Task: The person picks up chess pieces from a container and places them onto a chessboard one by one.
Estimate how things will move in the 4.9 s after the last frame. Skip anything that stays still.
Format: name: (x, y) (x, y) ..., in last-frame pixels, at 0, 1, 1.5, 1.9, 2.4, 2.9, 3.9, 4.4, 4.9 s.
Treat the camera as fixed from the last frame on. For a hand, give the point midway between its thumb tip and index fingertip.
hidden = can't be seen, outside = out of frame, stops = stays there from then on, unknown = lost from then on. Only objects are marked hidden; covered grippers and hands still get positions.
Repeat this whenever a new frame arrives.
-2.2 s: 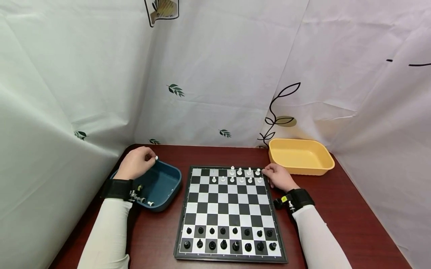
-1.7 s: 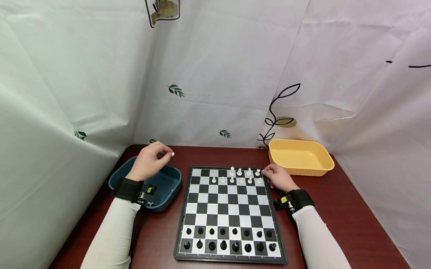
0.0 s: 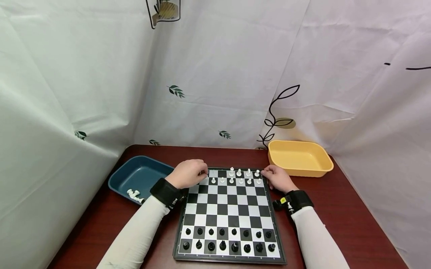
left hand: (207, 177) (206, 179) (183, 162) (160, 162) (148, 171) (139, 180) (144, 182) (151, 179) (138, 185)

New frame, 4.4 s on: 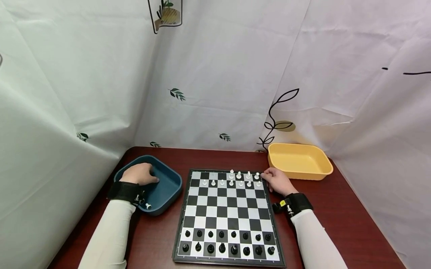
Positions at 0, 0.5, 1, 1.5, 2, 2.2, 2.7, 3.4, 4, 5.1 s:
white chess knight: hidden hidden hidden hidden (146, 185) (152, 179) (161, 170) (167, 169) (165, 166) (176, 163)
left hand: (151, 181) (139, 186) (137, 190) (138, 186) (148, 179) (153, 173) (161, 167) (166, 165) (163, 171) (177, 163)

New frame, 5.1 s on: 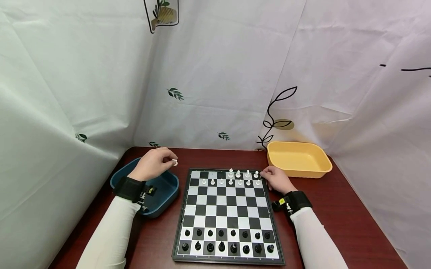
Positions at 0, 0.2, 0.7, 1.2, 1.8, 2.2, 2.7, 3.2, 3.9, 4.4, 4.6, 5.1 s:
white chess knight: (174, 162) (180, 161) (196, 166) (203, 171) stops
left hand: (176, 163) (181, 163) (196, 168) (204, 171) (205, 173) (205, 171) (186, 161) (164, 172) (149, 187) (142, 194) (143, 197) (141, 198)

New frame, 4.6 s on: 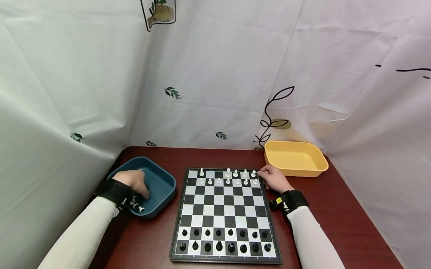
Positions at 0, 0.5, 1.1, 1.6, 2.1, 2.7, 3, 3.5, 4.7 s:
white chess bishop: hidden hidden hidden hidden (156, 174) (168, 163) (177, 162) (194, 161) (211, 172)
left hand: (140, 197) (138, 198) (139, 188) (147, 188) (153, 178) (168, 166) (178, 164) (196, 163) (213, 174)

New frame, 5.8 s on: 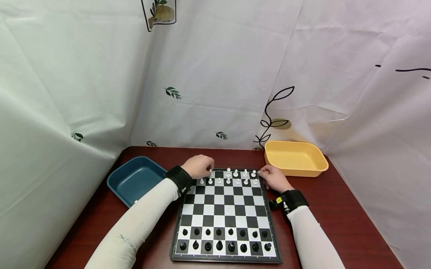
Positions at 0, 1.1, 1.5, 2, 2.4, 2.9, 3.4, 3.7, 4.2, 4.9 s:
left hand: (211, 173) (172, 166) (160, 178) (147, 194) (140, 200) (139, 205) (140, 201) (141, 199) (138, 200) (155, 179)

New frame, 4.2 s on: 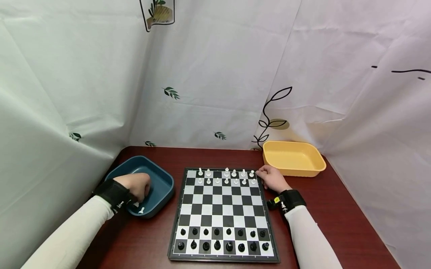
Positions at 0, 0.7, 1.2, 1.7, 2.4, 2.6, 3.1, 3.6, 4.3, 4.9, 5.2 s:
tall white chess piece: hidden (150, 182) (166, 165) (197, 161) (216, 167) (217, 169) stops
left hand: (137, 199) (154, 179) (168, 165) (199, 161) (219, 166) (220, 169) (220, 171) (220, 171) (203, 158) (177, 162) (167, 170)

